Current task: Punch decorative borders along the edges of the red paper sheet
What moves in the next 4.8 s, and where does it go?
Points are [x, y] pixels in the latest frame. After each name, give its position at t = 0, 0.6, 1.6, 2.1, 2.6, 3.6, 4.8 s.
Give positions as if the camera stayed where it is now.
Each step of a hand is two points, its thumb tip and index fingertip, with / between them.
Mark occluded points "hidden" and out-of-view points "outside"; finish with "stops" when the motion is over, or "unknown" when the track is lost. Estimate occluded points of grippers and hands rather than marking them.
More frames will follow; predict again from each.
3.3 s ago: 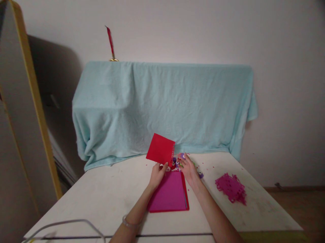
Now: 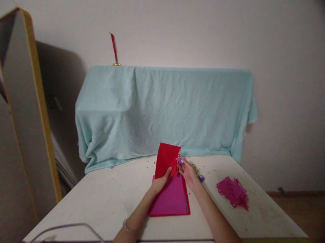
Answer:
red paper sheet: [168, 161] [168, 161] [168, 161] [164, 159] [163, 158] stops
left hand: [170, 168]/[169, 171] [170, 168]/[169, 173] [170, 169]/[169, 172] [167, 167]/[164, 163] [167, 166]/[163, 159] stops
right hand: [183, 159]/[180, 158] [184, 158]/[182, 157] [186, 157]/[183, 157] [186, 157]/[181, 158] [182, 159]/[179, 160] [180, 160]/[175, 164] [180, 160]/[176, 164]

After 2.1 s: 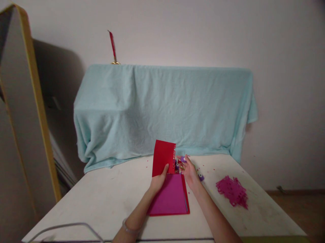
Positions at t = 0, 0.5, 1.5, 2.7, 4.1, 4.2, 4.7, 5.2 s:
red paper sheet: [164, 158] [163, 157] [162, 157] [162, 157] [162, 157] [162, 157] [162, 157] [157, 157]
left hand: [167, 166]/[164, 162] [166, 165]/[163, 159] [167, 165]/[165, 158] [167, 165]/[164, 158] [168, 165]/[164, 159] [168, 166]/[164, 159] [167, 165]/[163, 158] [163, 172]/[163, 163]
right hand: [186, 156]/[181, 157] [182, 159]/[178, 160] [180, 159]/[175, 164] stops

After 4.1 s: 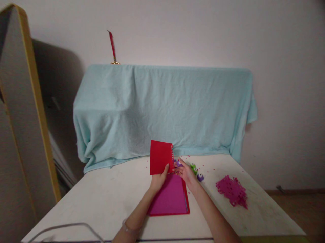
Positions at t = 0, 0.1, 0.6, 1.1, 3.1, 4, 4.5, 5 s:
purple craft punch: [178, 163] [178, 163] [180, 162] [179, 163] [175, 163] [175, 163] [174, 164] [172, 166]
left hand: [168, 165]/[164, 159] [167, 166]/[164, 159] [167, 165]/[163, 159] [163, 172]/[163, 163] unknown
right hand: [180, 159]/[176, 164] [180, 159]/[176, 163] [181, 159]/[177, 161] [180, 159]/[176, 162] [177, 163]/[175, 161] [178, 162]/[176, 163] [176, 163]/[174, 163] [173, 167]/[172, 165]

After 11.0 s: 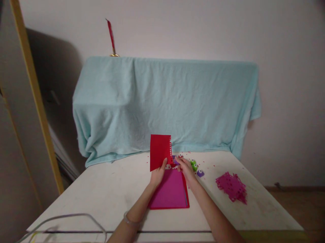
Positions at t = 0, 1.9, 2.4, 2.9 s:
left hand: [165, 160]/[163, 154] [168, 160]/[167, 161] [168, 160]/[167, 160] [171, 162]/[170, 159]

